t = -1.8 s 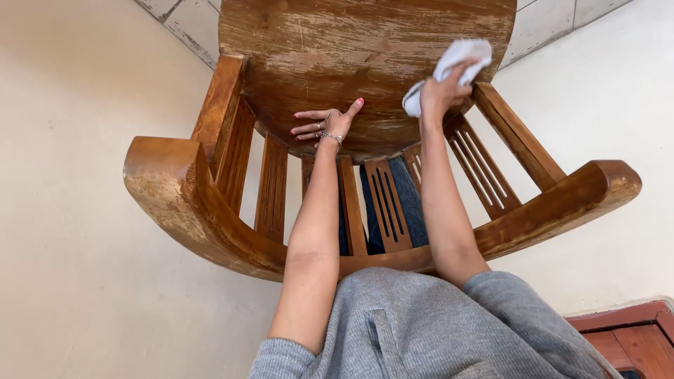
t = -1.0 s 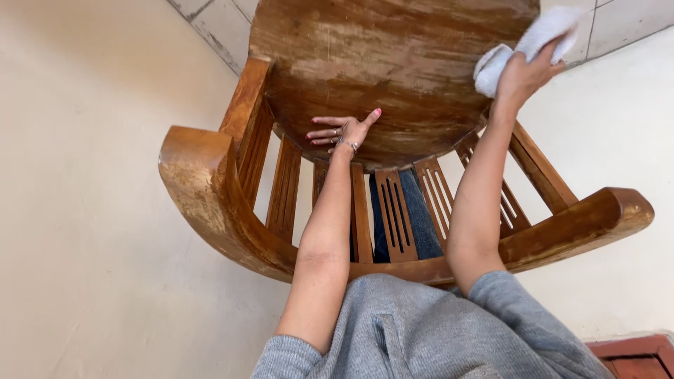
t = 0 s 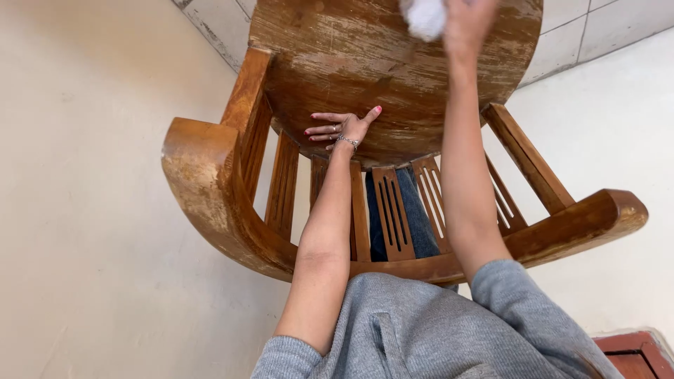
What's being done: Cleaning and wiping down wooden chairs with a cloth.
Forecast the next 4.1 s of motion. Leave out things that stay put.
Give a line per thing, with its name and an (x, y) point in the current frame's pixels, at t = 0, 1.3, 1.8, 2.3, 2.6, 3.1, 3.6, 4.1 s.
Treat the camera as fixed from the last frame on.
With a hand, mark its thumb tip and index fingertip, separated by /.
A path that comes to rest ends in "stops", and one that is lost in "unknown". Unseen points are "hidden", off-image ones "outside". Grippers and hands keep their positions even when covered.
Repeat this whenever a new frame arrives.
white cleaning cloth: hidden (372, 67) (359, 36) (314, 77) (290, 98) (219, 40) (293, 5) outside
left hand: (378, 109)/(312, 116) (374, 112)/(309, 115) (374, 117)/(312, 119) (364, 110)/(301, 115) (365, 116)/(321, 107) (361, 115)/(301, 115) stops

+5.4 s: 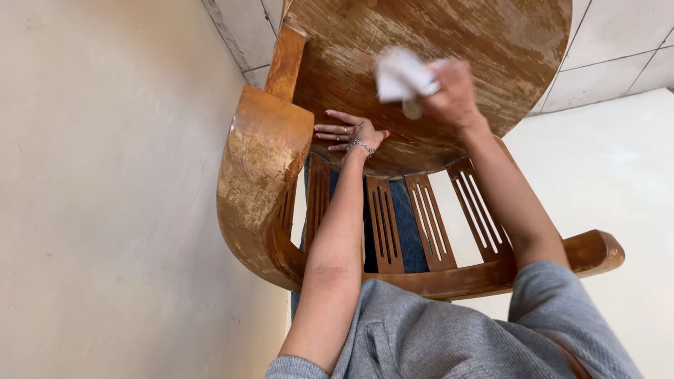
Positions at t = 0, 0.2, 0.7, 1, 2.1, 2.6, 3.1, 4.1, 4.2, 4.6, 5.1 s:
white cleaning cloth: (403, 79) (446, 57) (442, 41) (496, 32) (376, 55) (344, 59) (351, 103) (360, 168) (403, 144) (337, 194) hidden
left hand: (386, 121)/(322, 116) (386, 123)/(321, 117) (388, 123)/(323, 114) (386, 128)/(323, 115) (382, 131)/(326, 120) (375, 131)/(343, 123) (381, 141)/(338, 129) (338, 136)/(292, 122) (334, 139)/(292, 123) (393, 187)/(387, 142) (374, 197)/(366, 154)
right hand: (425, 71)/(421, 61) (452, 51)/(445, 41) (449, 43)/(449, 26) (518, 9)/outside (389, 65)/(385, 48) (351, 56)/(349, 46) unknown

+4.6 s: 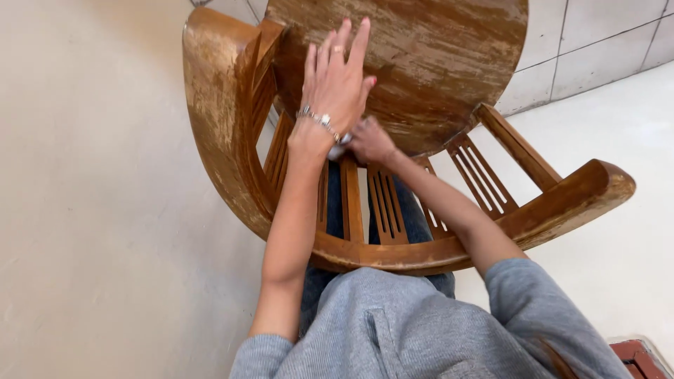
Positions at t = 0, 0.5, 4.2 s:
left hand: (375, 74)/(358, 14) (358, 85)/(339, 22) (387, 85)/(374, 84)
right hand: (353, 142)/(343, 133) (334, 142)/(323, 127) (316, 123)/(311, 106)

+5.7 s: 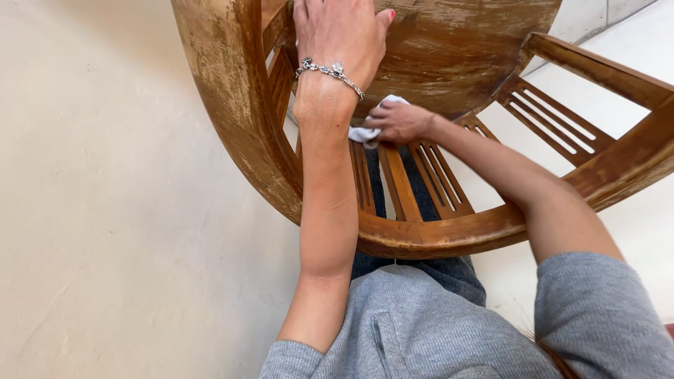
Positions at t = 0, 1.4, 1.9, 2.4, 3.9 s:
white cleaning cloth: (373, 123) (381, 136) (396, 115) outside outside
left hand: (389, 13)/outside (368, 27)/outside (354, 14)/outside (374, 41)/outside outside/(325, 8)
right hand: (385, 137)/(368, 134) (401, 132)/(394, 123) (408, 116)/(402, 106) (463, 28)/outside outside

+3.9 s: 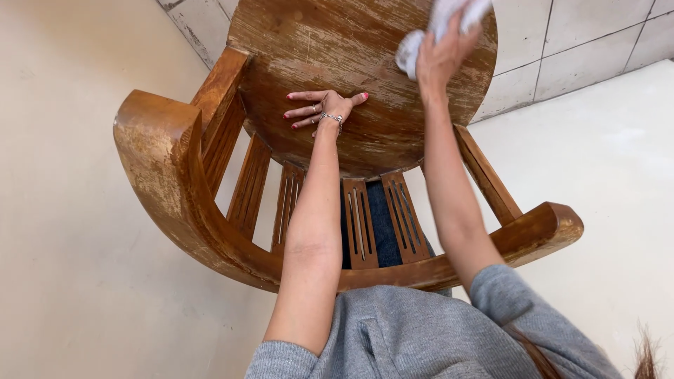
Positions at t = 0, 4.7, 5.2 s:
white cleaning cloth: (442, 29) hidden (459, 18)
left hand: (366, 93)/(290, 99) (356, 91)/(279, 99) (354, 97)/(275, 98)

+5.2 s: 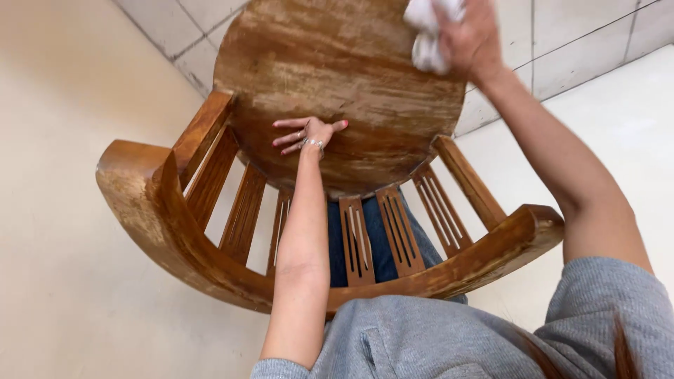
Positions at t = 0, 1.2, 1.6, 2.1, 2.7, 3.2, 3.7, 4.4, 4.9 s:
white cleaning cloth: (432, 29) (500, 174) (522, 201) (489, 206) (565, 141) (581, 108) (600, 141) (494, 157) (449, 152)
worn wooden chair with curved slatted back: (332, 160) (326, 123) (336, 189) (361, 262) (443, 284) (459, 261) (430, 298) (503, 360) (535, 331)
left hand: (347, 113)/(274, 123) (504, 244)/(489, 160) (514, 270)/(500, 181) (454, 260)/(415, 202) (497, 205)/(465, 160) (489, 190)/(456, 152) (509, 204)/(482, 159) (573, 252)/(512, 184) (555, 244)/(509, 186)
right hand: (425, 41)/(417, 22) (535, 137)/(511, 119) (577, 176)/(535, 154) (535, 195)/(499, 159) (561, 146)/(576, 123) (565, 137)/(563, 96) (596, 169)/(620, 119) (473, 167)/(484, 142) (433, 162)/(471, 120)

